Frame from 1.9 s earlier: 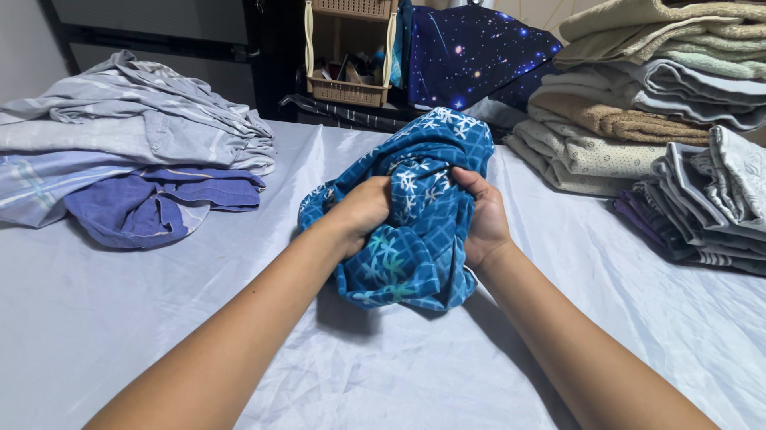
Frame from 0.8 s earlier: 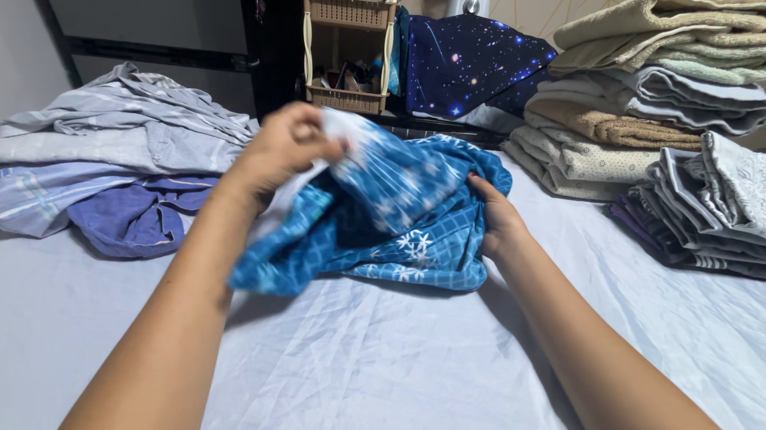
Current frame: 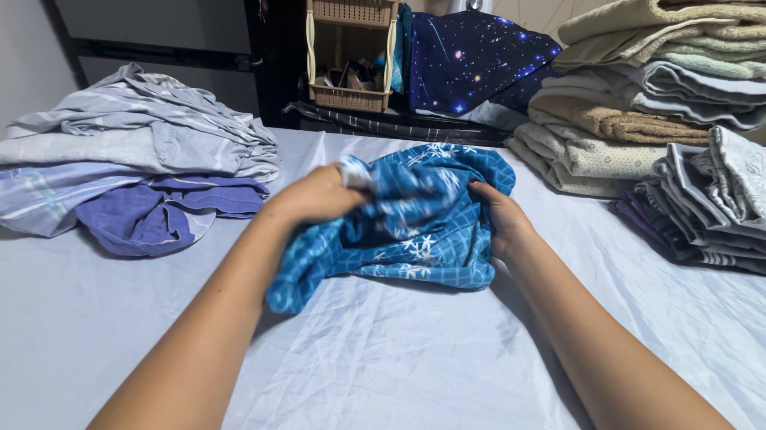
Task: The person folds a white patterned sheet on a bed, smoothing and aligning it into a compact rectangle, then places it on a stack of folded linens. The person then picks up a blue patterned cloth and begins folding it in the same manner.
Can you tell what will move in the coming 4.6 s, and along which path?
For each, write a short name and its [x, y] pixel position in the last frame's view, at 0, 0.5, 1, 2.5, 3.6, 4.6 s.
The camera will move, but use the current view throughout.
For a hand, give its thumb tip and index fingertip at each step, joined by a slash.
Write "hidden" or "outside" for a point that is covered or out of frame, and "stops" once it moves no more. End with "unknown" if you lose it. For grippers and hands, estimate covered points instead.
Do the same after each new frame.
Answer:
blue patterned cloth: [401, 221] [368, 193] [346, 155] [391, 205] [425, 216] [403, 223]
left hand: [374, 205]/[383, 176] [250, 120]/[242, 113] [223, 110]/[215, 97] [376, 162]/[335, 142] [375, 206]/[361, 194] [357, 172]/[355, 173]
right hand: [472, 182]/[457, 189] [428, 227]/[426, 205] [498, 169]/[498, 162] [414, 231]/[383, 198] [508, 185]/[562, 174] [446, 231]/[437, 187]

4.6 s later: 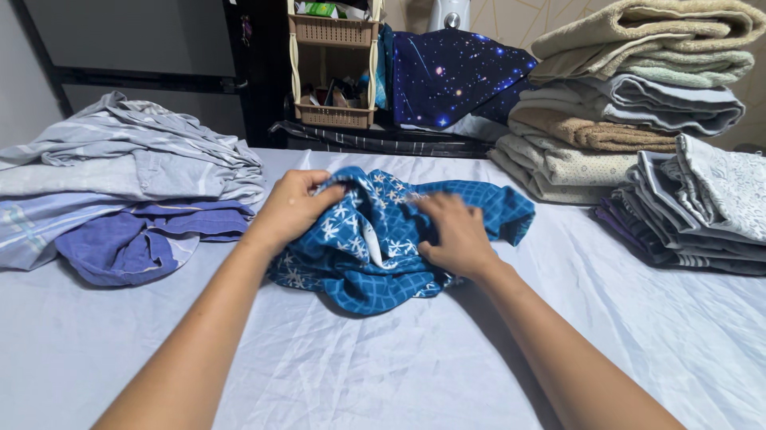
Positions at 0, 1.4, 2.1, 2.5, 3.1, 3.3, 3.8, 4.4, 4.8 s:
blue patterned cloth: [385, 239] [382, 243] [385, 227] [396, 250] [404, 231] [419, 199] [416, 239] [395, 233] [389, 228]
left hand: [337, 191]/[336, 193] [330, 185]/[323, 184] [277, 194]/[290, 181] [345, 193]/[367, 210] [330, 206]/[331, 189] [334, 184]/[334, 171] [352, 220]/[350, 223] [360, 183]/[358, 175] [329, 153]/[328, 156]
right hand: [429, 245]/[418, 202] [419, 221]/[426, 209] [460, 200]/[462, 185] [442, 197]/[433, 151] [446, 162]/[426, 169] [515, 132]/[484, 131] [519, 157]/[499, 172] [454, 178]/[442, 178] [455, 182]/[460, 167]

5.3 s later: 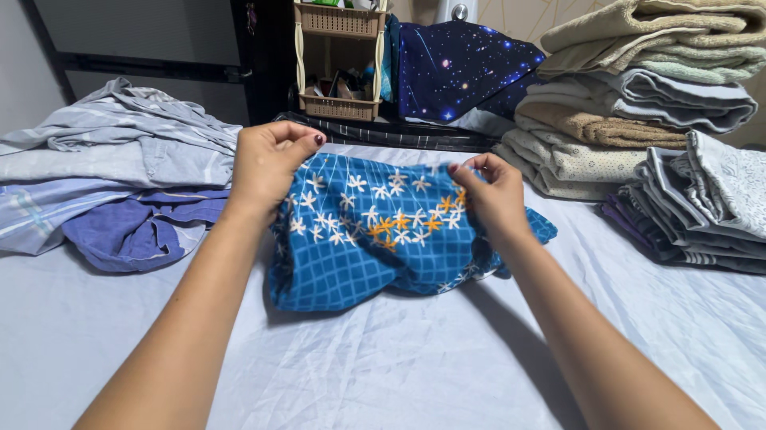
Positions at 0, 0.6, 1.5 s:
blue patterned cloth: [383, 227] [394, 251] [395, 150]
left hand: [324, 138]/[326, 138] [414, 227]/[417, 161] [325, 56]/[325, 60]
right hand: [451, 169]/[458, 172] [403, 186]/[408, 171] [534, 17]/[529, 32]

